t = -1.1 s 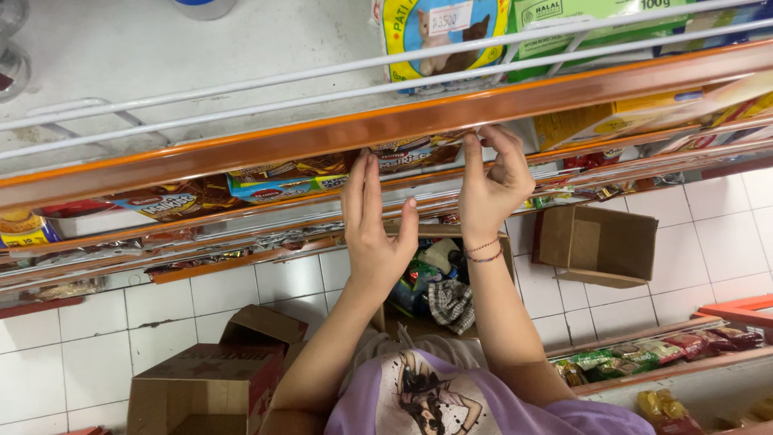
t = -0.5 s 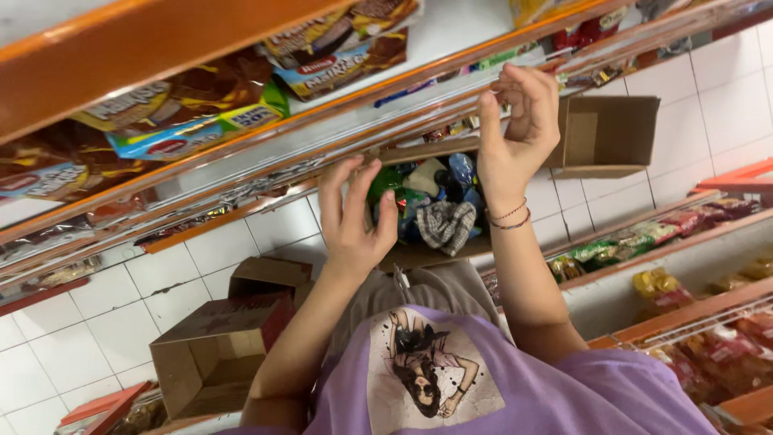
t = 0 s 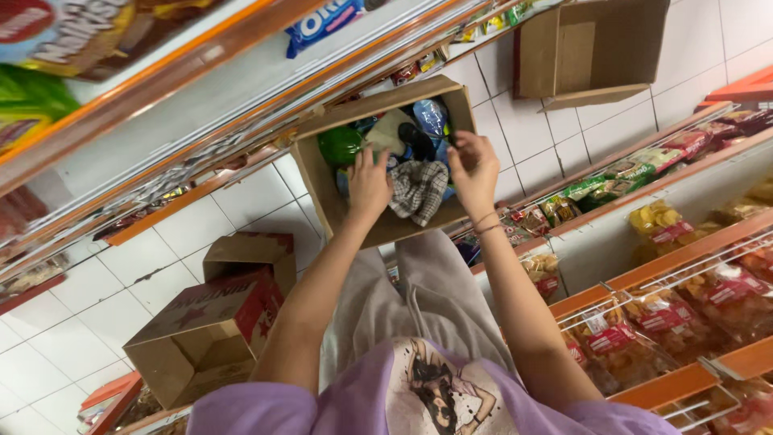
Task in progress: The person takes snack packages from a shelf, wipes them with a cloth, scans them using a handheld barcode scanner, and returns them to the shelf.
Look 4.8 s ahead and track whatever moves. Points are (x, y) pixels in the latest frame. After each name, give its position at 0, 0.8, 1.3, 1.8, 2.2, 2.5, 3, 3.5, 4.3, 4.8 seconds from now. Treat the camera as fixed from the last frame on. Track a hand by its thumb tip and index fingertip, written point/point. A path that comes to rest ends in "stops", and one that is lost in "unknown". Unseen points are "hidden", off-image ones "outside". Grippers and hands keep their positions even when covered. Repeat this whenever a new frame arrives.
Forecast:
green spray bottle: (348, 144) (354, 158) (388, 242) (383, 215) (356, 240) (347, 254) (268, 317) outside outside outside
beige cloth: (389, 132) (370, 144) (415, 209) (413, 176) (409, 167) (400, 174) (370, 167) (181, 262) (191, 404) outside
black-and-white checkered cloth: (418, 190) (418, 190) (418, 190) (418, 190) (418, 190) (379, 198) (320, 236) (188, 368) outside outside
left hand: (386, 177)/(387, 150) (344, 174)/(363, 144) (387, 229)/(406, 194) (404, 236)/(354, 186) (351, 214)/(313, 198) (346, 229)/(310, 209) (261, 308)/(224, 246) outside outside outside
right hand: (451, 149)/(456, 136) (426, 180)/(433, 153) (397, 226)/(392, 194) (411, 191)/(401, 183) (403, 182)/(415, 181) (395, 190)/(406, 185) (356, 216)/(344, 193) (167, 352)/(148, 339) outside outside

